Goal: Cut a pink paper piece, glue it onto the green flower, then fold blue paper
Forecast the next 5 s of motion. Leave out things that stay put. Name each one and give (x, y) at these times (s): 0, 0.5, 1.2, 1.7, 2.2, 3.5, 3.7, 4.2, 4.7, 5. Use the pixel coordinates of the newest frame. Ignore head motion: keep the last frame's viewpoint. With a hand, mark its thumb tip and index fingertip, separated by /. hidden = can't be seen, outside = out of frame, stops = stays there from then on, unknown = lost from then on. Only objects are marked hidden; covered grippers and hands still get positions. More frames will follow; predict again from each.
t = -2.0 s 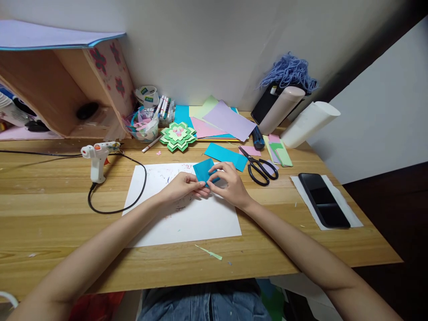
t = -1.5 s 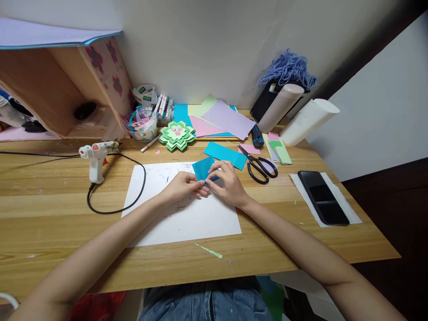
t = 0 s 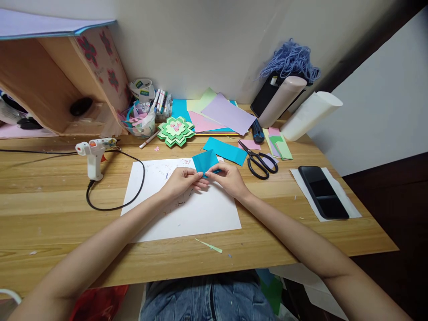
blue folded paper square: (205, 162) (205, 163) (203, 164) (201, 165) (201, 164) (202, 164) (201, 164) (202, 165) (202, 165) (210, 182)
left hand: (206, 174)/(207, 180) (208, 176)/(203, 183) (208, 176)/(208, 178) (207, 175)/(207, 176) (206, 173)/(207, 175) (207, 174)/(207, 177) (207, 174)/(206, 178) (207, 175)/(206, 179) (206, 175)/(204, 179) (209, 190)/(205, 193)
right hand: (207, 173)/(208, 174) (206, 174)/(207, 175) (207, 173)/(213, 172) (210, 169)/(213, 167) (212, 172)/(211, 167) (207, 175)/(209, 166) (209, 171)/(210, 170) (205, 177)/(208, 169) (216, 169)/(207, 168) (211, 174)/(209, 168)

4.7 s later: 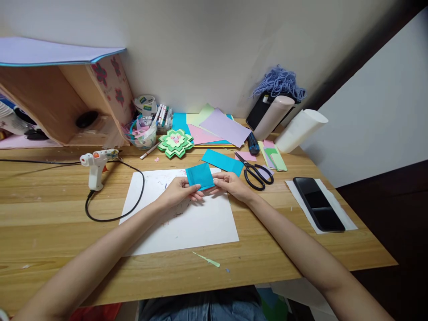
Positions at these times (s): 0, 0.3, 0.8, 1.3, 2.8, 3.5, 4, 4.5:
blue folded paper square: (200, 177) (208, 193) (212, 193) (205, 194) (208, 174) (204, 176) stops
left hand: (204, 186)/(202, 190) (206, 201)/(203, 204) (205, 190)/(202, 195) (201, 185)/(202, 189) (194, 176)/(199, 183) (205, 187)/(206, 194) (207, 190)/(207, 196) (205, 189)/(204, 193)
right hand: (214, 181)/(205, 179) (208, 185)/(207, 179) (208, 181)/(210, 182) (207, 184)/(208, 186) (216, 183)/(209, 180) (208, 193)/(205, 193) (209, 188)/(209, 189) (209, 184)/(207, 176)

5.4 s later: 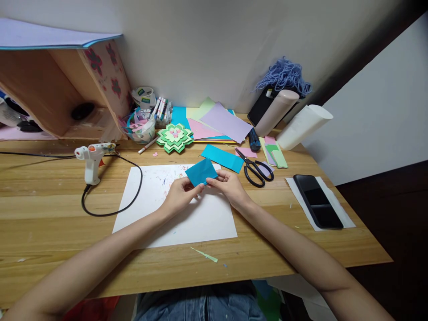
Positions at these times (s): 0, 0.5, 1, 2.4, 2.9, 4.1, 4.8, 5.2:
blue folded paper square: (201, 172) (201, 172) (202, 173) (208, 191) (203, 191) (201, 199) (201, 200) (202, 196)
right hand: (206, 181)/(206, 177) (208, 177)/(205, 178) (205, 185)/(205, 179) (207, 179)/(205, 170) (207, 180)/(206, 179) (205, 190)/(200, 188) (204, 192)/(202, 191) (207, 184)/(203, 183)

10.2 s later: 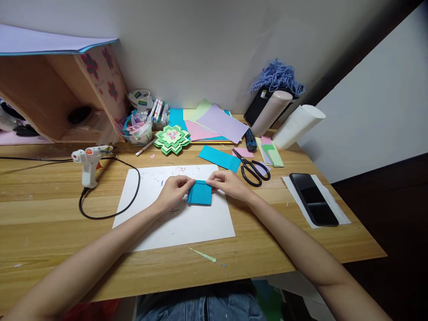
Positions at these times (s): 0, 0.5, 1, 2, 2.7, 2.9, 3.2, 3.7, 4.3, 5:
blue folded paper square: (200, 193) (201, 193) (201, 197) (195, 178) (202, 176) (199, 173) (191, 172) (189, 170) (188, 174) (197, 185)
left hand: (196, 181)/(196, 188) (196, 180)/(198, 181) (198, 183)/(195, 187) (186, 171)/(187, 171) (199, 186)/(198, 167) (189, 176)/(197, 175) (185, 171)/(185, 182) (178, 166)/(181, 164) (187, 171)/(184, 168) (197, 182)/(193, 175)
right hand: (207, 183)/(208, 186) (206, 181)/(206, 184) (202, 183)/(205, 188) (203, 190)/(201, 192) (200, 183)/(204, 186) (200, 185)/(207, 187) (204, 177)/(204, 181) (207, 172)/(209, 178) (204, 179)/(206, 184) (203, 180)/(203, 181)

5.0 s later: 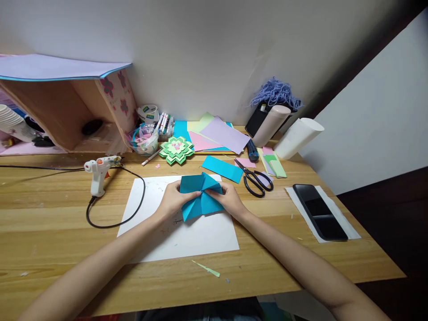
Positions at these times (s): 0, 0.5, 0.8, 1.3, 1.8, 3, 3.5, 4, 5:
blue folded paper square: (201, 195) (201, 193) (202, 194) (203, 193) (205, 192) (203, 194) (204, 195) (213, 190) (225, 167)
left hand: (201, 192)/(197, 185) (200, 191)/(198, 184) (202, 191)/(197, 183) (202, 191)/(201, 185) (199, 185)/(201, 184) (203, 191)/(199, 185) (205, 196)/(199, 185) (192, 175)/(209, 186) (218, 177)/(219, 175)
right hand: (207, 190)/(206, 191) (209, 190)/(205, 187) (205, 195)/(204, 189) (207, 193)/(205, 188) (210, 191)/(206, 187) (207, 194)/(206, 188) (207, 194)/(205, 192) (225, 189)/(216, 182) (233, 176)/(232, 169)

